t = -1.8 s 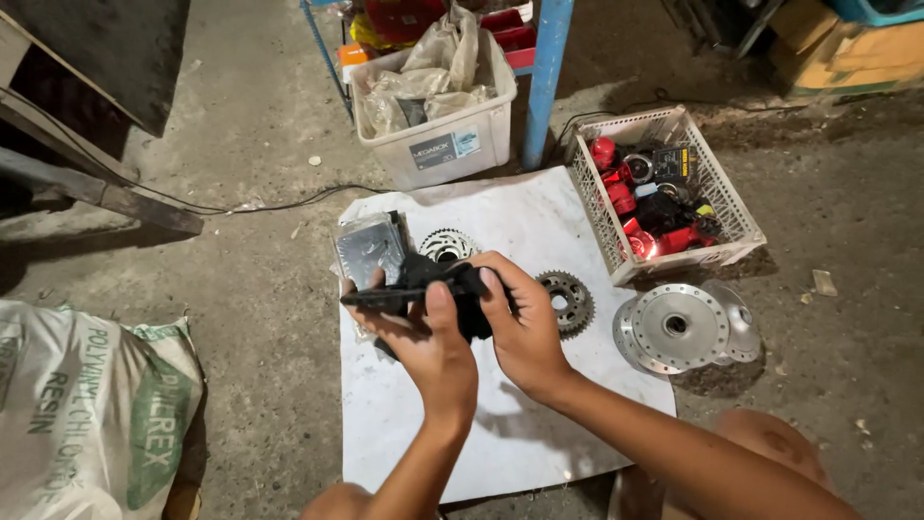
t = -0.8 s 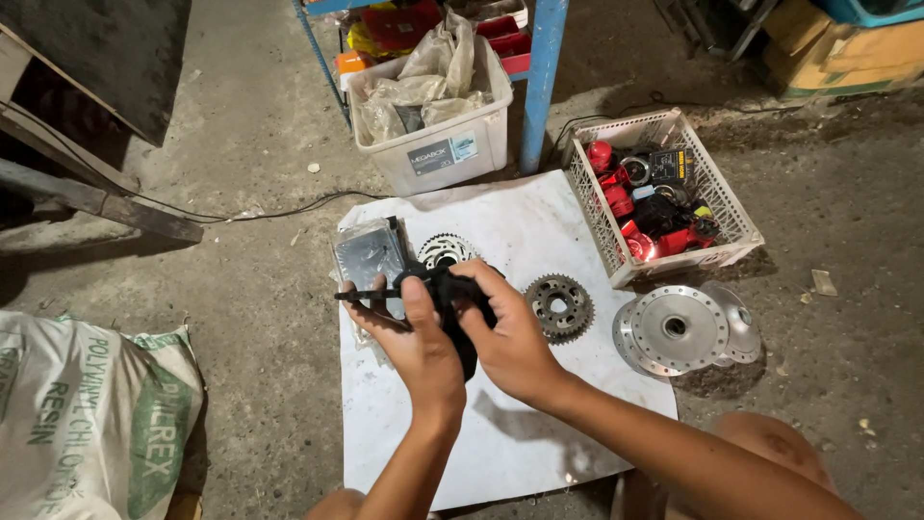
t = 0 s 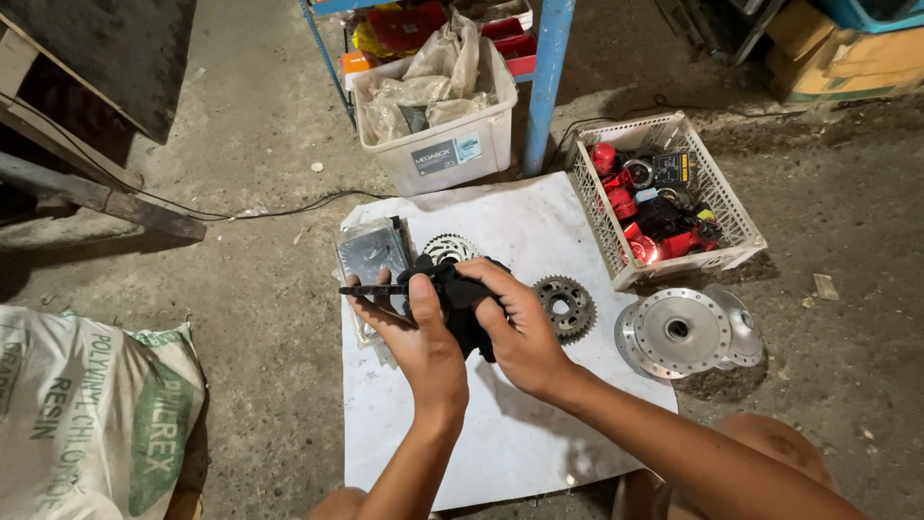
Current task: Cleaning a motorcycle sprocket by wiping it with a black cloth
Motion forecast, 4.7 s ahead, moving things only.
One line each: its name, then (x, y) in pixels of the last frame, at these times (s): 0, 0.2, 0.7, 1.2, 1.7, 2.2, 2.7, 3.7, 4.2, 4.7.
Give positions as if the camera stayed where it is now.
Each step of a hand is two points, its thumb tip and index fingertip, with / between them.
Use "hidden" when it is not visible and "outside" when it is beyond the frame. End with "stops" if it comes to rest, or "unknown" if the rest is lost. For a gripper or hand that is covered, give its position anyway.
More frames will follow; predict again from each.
black motorcycle sprocket: (410, 290) (410, 288) (409, 288) (412, 284) (412, 293) (415, 290) (409, 292) (397, 298) (401, 292) (450, 250)
black cloth: (463, 305) (462, 304) (461, 304) (471, 308) (463, 303) (466, 305) (460, 299) (461, 301) (468, 313) (491, 287)
left hand: (418, 281)/(351, 280) (414, 276)/(350, 275) (411, 278)/(350, 278) (413, 274)/(357, 276) (436, 278)/(353, 277) (421, 284)/(355, 281) (431, 286)/(345, 280) (438, 302)/(320, 285) (436, 292)/(328, 272) (441, 293)/(373, 234)
right hand: (478, 288)/(445, 285) (472, 298)/(440, 286) (478, 286)/(442, 282) (500, 274)/(452, 269) (479, 275)/(449, 282) (481, 272)/(452, 285) (466, 284)/(435, 268) (473, 290)/(444, 245) (473, 288)/(443, 248) (545, 247)/(528, 224)

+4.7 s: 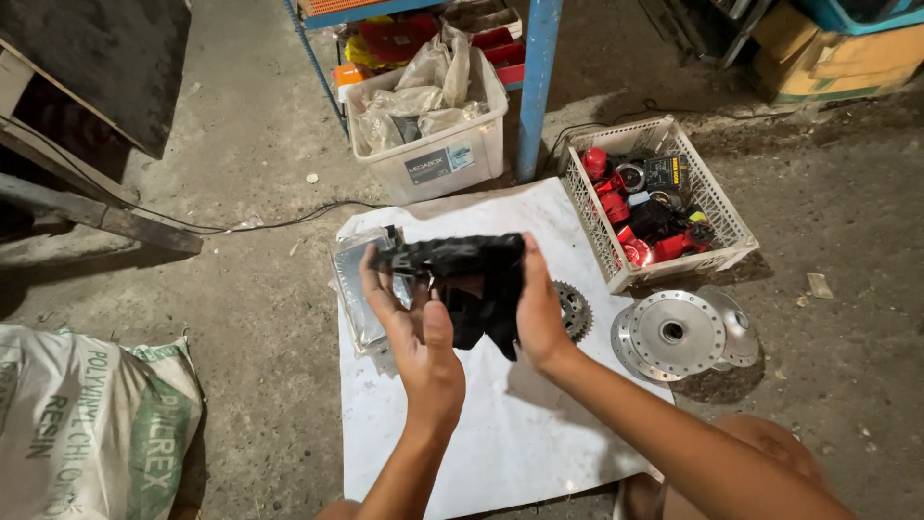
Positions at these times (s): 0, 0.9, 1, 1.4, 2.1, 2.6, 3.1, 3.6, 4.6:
black motorcycle sprocket: (443, 257) (435, 279) (422, 279) (417, 276) (408, 280) (402, 288) (412, 291) (413, 292) (393, 292)
black cloth: (485, 293) (486, 303) (478, 303) (469, 300) (465, 308) (456, 313) (463, 321) (464, 320) (452, 310)
left hand: (433, 299)/(367, 244) (394, 287)/(432, 278) (381, 281)/(432, 263) (376, 283)/(415, 254) (376, 281)/(393, 252) (386, 286)/(372, 268) (409, 292)/(372, 279) (417, 281)/(378, 276) (403, 285)/(348, 280)
right hand: (537, 252)/(521, 230) (513, 245)/(486, 266) (484, 253)/(452, 269) (482, 247)/(451, 258) (482, 246)/(463, 246) (464, 269)/(445, 261) (473, 263)/(453, 291) (474, 262)/(453, 293) (456, 282)/(424, 260)

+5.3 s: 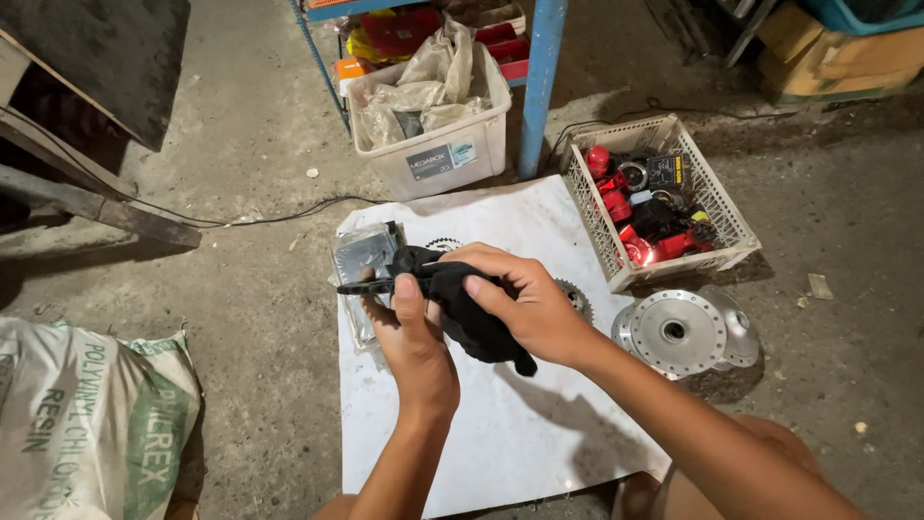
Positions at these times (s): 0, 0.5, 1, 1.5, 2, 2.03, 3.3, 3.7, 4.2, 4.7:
black motorcycle sprocket: (404, 283) (416, 290) (408, 287) (409, 281) (425, 282) (425, 282) (431, 280) (420, 278) (415, 282) (413, 285)
black cloth: (472, 309) (468, 312) (466, 312) (472, 310) (477, 316) (477, 316) (511, 290) (498, 324) (486, 318) (480, 319)
left hand: (404, 281)/(372, 270) (426, 280)/(381, 265) (419, 268)/(371, 263) (390, 279)/(426, 286) (404, 280)/(446, 296) (403, 280)/(439, 291) (454, 265)/(383, 269) (429, 260)/(380, 261) (434, 276)/(369, 275) (440, 281)/(363, 271)
right hand: (467, 275)/(435, 269) (482, 268)/(451, 278) (474, 270)/(442, 271) (470, 270)/(435, 279) (478, 260)/(457, 285) (477, 260)/(455, 285) (544, 193)/(496, 214) (464, 265)/(445, 250) (474, 275)/(454, 266) (474, 265)/(431, 273)

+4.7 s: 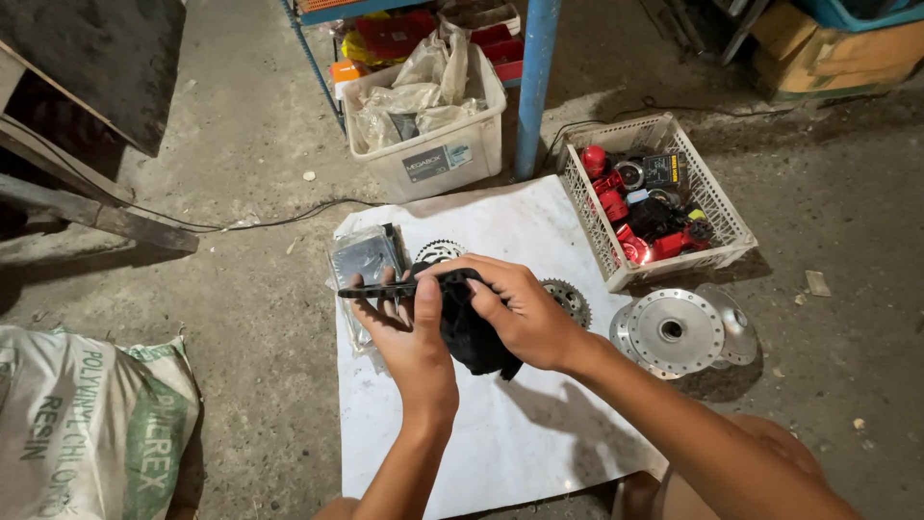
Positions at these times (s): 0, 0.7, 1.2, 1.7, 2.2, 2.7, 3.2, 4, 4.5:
black motorcycle sprocket: (406, 290) (458, 246) (421, 272) (400, 278) (412, 282) (405, 281) (413, 285) stops
black cloth: (472, 324) (509, 311) (493, 304) (477, 313) (468, 339) (453, 310) (465, 317) (468, 314) (461, 303)
left hand: (433, 285)/(357, 277) (385, 262)/(434, 276) (342, 274)/(431, 266) (324, 281)/(399, 252) (364, 287)/(421, 261) (349, 288)/(425, 259) (369, 286)/(432, 269) (359, 286)/(441, 267) (358, 278)/(443, 260)
right hand: (465, 270)/(423, 278) (535, 212)/(521, 226) (478, 238)/(449, 245) (472, 242)/(442, 246) (446, 281)/(414, 256) (457, 283)/(428, 232) (467, 275)/(428, 273) (472, 263)/(431, 235) (480, 260)/(442, 232)

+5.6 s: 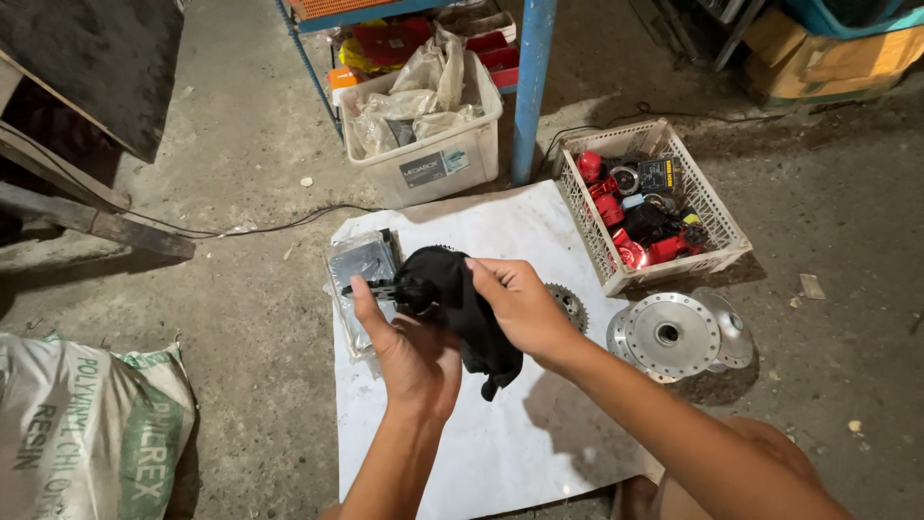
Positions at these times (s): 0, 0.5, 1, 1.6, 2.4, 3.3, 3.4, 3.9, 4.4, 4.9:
black cloth: (461, 308) (467, 307) (457, 321) (454, 314) (444, 320) (447, 313) (443, 313) (453, 316) stops
left hand: (347, 287)/(423, 261) (399, 273)/(391, 264) (406, 283)/(376, 271) (410, 295)/(370, 273) (379, 289)/(377, 272) (369, 290)/(374, 270) (356, 298)/(406, 269) (375, 293)/(425, 277) (381, 293)/(434, 292) (391, 293)/(441, 289)
right hand: (467, 260)/(449, 293) (470, 275)/(441, 262) (459, 288)/(428, 280) (466, 283)/(438, 290) (453, 295)/(416, 287) (454, 286)/(415, 280) (450, 292)/(414, 279) (464, 287)/(425, 281) (464, 280)/(432, 294) (471, 278)/(454, 304)

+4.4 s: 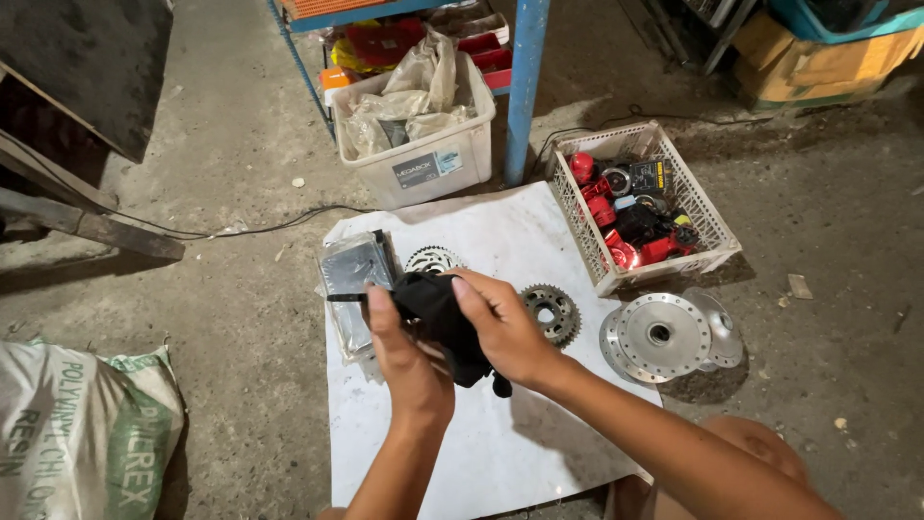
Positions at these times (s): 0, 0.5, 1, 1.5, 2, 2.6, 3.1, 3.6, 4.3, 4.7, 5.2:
black motorcycle sprocket: (393, 298) (397, 300) (403, 295) (409, 289) (405, 285) (460, 234) (437, 272) (415, 287) (407, 290) (415, 297) (410, 301)
black cloth: (446, 322) (448, 322) (457, 317) (509, 292) (459, 324) (517, 270) (497, 285) (476, 295) stops
left hand: (373, 297)/(427, 295) (384, 296)/(434, 292) (375, 290)/(435, 268) (420, 280)/(369, 274) (417, 290)/(367, 274) (446, 295)/(391, 254) (373, 268)/(422, 261) (350, 268)/(391, 260) (363, 289)/(402, 257) (387, 302)/(391, 263) (382, 306)/(381, 265)
right hand: (457, 283)/(425, 297) (464, 281)/(447, 307) (472, 270)/(441, 273) (557, 245)/(537, 235) (459, 292)/(424, 269) (548, 209)/(543, 201) (500, 237)/(487, 233) (478, 251)/(459, 246) (465, 269)/(437, 250) (477, 270)/(453, 270) (480, 283)/(451, 263)

